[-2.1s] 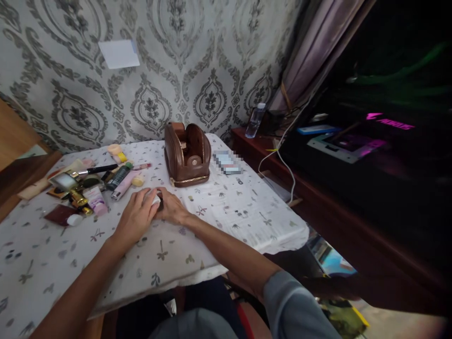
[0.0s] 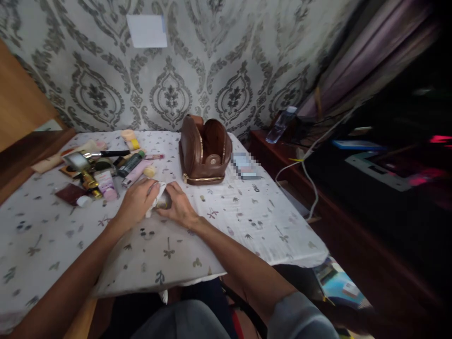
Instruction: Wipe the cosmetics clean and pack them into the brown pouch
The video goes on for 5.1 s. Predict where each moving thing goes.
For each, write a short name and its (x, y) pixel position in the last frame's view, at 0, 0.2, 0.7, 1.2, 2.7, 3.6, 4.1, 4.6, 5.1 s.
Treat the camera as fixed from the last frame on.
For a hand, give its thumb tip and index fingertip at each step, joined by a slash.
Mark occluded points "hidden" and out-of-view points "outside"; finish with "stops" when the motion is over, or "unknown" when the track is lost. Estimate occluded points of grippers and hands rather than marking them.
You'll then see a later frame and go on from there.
frosted jar with gold lid: (164, 199) (158, 202) (156, 198) (161, 196) (164, 195) (164, 182) (169, 187) (164, 187) (159, 193)
white wipe: (157, 197) (149, 201) (141, 203) (151, 190) (156, 192) (158, 204) (155, 199) (156, 194) (146, 189)
left hand: (159, 185)/(158, 193) (153, 184)/(153, 192) (148, 183)/(148, 182) (150, 187)/(156, 176) (155, 193)/(161, 188) (160, 196)/(156, 192) (157, 193)/(151, 189) (156, 194)/(161, 190) (143, 182)/(147, 179)
right hand: (157, 209)/(158, 193) (156, 210)/(153, 191) (154, 210)/(153, 186) (152, 205)/(161, 184) (162, 196)/(167, 187) (163, 195)/(175, 178) (168, 195)/(168, 183) (161, 197)/(171, 182) (162, 196)/(166, 183)

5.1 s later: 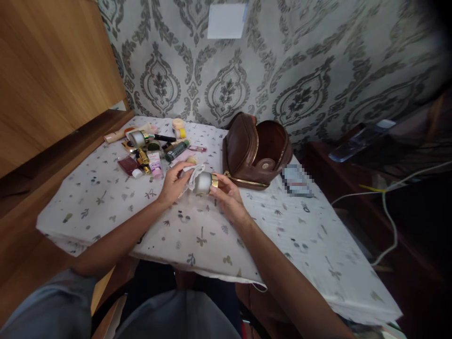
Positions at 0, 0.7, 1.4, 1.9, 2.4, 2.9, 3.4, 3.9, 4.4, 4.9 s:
frosted jar with gold lid: (206, 183) (210, 180) (214, 175) (212, 188) (222, 177) (228, 178) (205, 187) (208, 185) (201, 185) (226, 167)
white wipe: (194, 176) (196, 177) (208, 191) (199, 199) (208, 179) (228, 180) (205, 175) (201, 181) (191, 176) (192, 179)
left hand: (194, 169)/(196, 167) (197, 172)/(201, 170) (216, 172)/(211, 167) (213, 167)/(209, 169) (219, 160)/(215, 163) (225, 184)/(236, 173) (214, 169)/(215, 173) (205, 170)/(201, 174) (200, 170)/(197, 172) (199, 177)/(192, 182)
right hand: (210, 187)/(212, 175) (216, 183)/(216, 179) (211, 186)/(223, 174) (211, 195)/(206, 177) (216, 183)/(225, 169) (231, 176)/(227, 174) (204, 198)/(208, 175) (198, 194)/(206, 176) (201, 197)/(205, 176) (223, 178)/(233, 159)

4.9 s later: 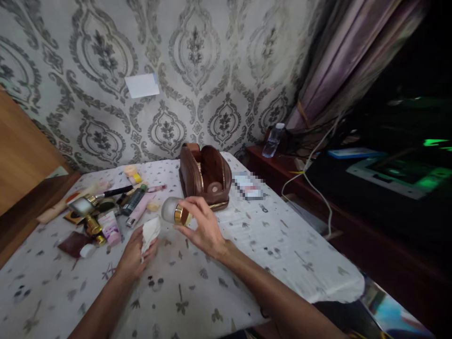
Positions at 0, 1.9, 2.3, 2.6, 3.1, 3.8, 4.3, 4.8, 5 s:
frosted jar with gold lid: (175, 212) (205, 168) (203, 169) (203, 169) hidden hidden hidden hidden hidden
frosted jar with gold lid: (83, 205) (83, 205) (83, 205) (83, 205) (83, 205) (83, 205) (83, 205) (92, 205) (110, 206)
white wipe: (150, 234) hidden (153, 235) (157, 239) (160, 242) (157, 239) hidden hidden hidden
right hand: (176, 224)/(177, 202) (197, 161)/(200, 162) (178, 233)/(193, 241) (171, 242)/(187, 248) (168, 243)/(184, 249) (165, 244)/(183, 247) (166, 244)/(184, 248) (164, 242)/(180, 247) (163, 246)/(177, 252)

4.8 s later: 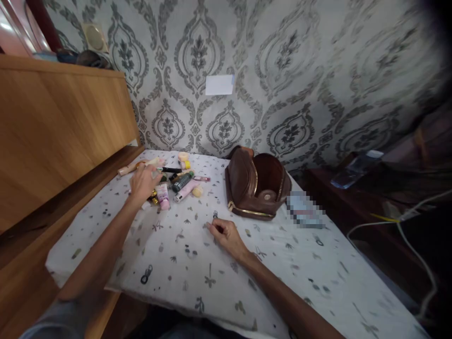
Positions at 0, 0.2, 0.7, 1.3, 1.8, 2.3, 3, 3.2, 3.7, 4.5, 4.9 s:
frosted jar with gold lid: (157, 174) (166, 180) (170, 179) (184, 184) (209, 223) (217, 229) (208, 223) (211, 221) (214, 225) stops
white wipe: hidden hidden hidden hidden (191, 222) (219, 223) (203, 209) (193, 204) (208, 219) (206, 224) (205, 226)
left hand: (158, 174)/(154, 170) (167, 185)/(158, 175) (171, 191)/(172, 171) (187, 193)/(181, 178) (196, 222)/(195, 212) (223, 229)/(225, 218) (206, 207)/(208, 210) (197, 204)/(198, 199) (211, 218)/(216, 213) (222, 225)/(219, 217) (210, 228)/(214, 210)
right hand: (208, 226)/(220, 237) (206, 228)/(216, 239) (206, 228)/(215, 238) (208, 225)/(205, 220) (202, 236)/(209, 207) (206, 235)/(206, 223) (203, 238)/(208, 220) (205, 234)/(211, 217) (206, 237)/(211, 218) (204, 239)/(210, 227) (207, 239)/(210, 219)

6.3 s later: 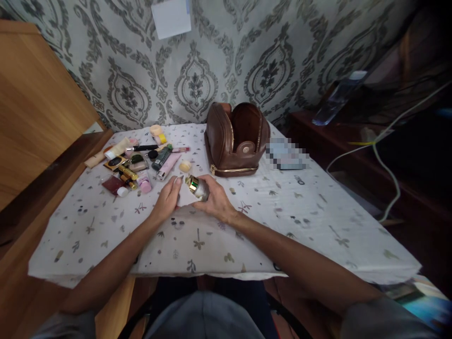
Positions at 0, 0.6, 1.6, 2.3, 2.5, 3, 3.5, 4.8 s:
frosted jar with gold lid: (198, 187) (198, 190) (191, 192) (192, 190) (194, 187) (194, 188) (190, 184) (188, 193)
white wipe: (178, 191) (189, 196) (179, 189) (179, 185) (180, 186) (184, 191) (177, 185) (178, 190)
left hand: (180, 178)/(182, 188) (190, 192)/(187, 177) (176, 179)/(177, 184) (179, 181)/(183, 185) (181, 185)/(184, 177) (200, 204)/(185, 173) (191, 194)/(186, 176) (191, 201)/(189, 182)
right hand: (191, 201)/(195, 181) (193, 201)/(196, 187) (191, 201)/(184, 187) (192, 198)/(190, 183) (193, 195)/(191, 179) (191, 195)/(193, 184) (198, 184)/(191, 178) (196, 186)/(194, 186)

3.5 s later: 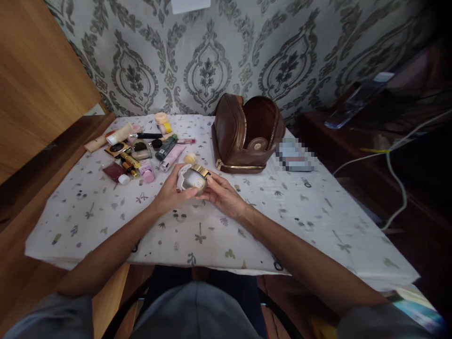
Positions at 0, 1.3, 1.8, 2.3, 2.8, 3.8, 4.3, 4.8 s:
frosted jar with gold lid: (197, 177) (195, 187) (197, 187) (195, 186) (199, 185) (195, 183) (201, 187) (201, 184)
white wipe: (183, 177) (184, 182) (187, 184) (184, 180) (187, 182) (181, 180) (189, 186) (190, 188)
left hand: (198, 188)/(193, 168) (197, 195)/(195, 175) (202, 203)/(195, 171) (197, 191)/(195, 174) (200, 199)/(197, 172) (197, 193)/(194, 175) (202, 204)/(201, 173) (197, 194)/(202, 172)
right hand: (206, 178)/(197, 171) (204, 180)/(200, 179) (203, 178)/(202, 180) (202, 181)/(202, 179) (206, 175)/(200, 178) (203, 181)/(197, 176) (204, 174)/(202, 184) (203, 177)/(204, 181)

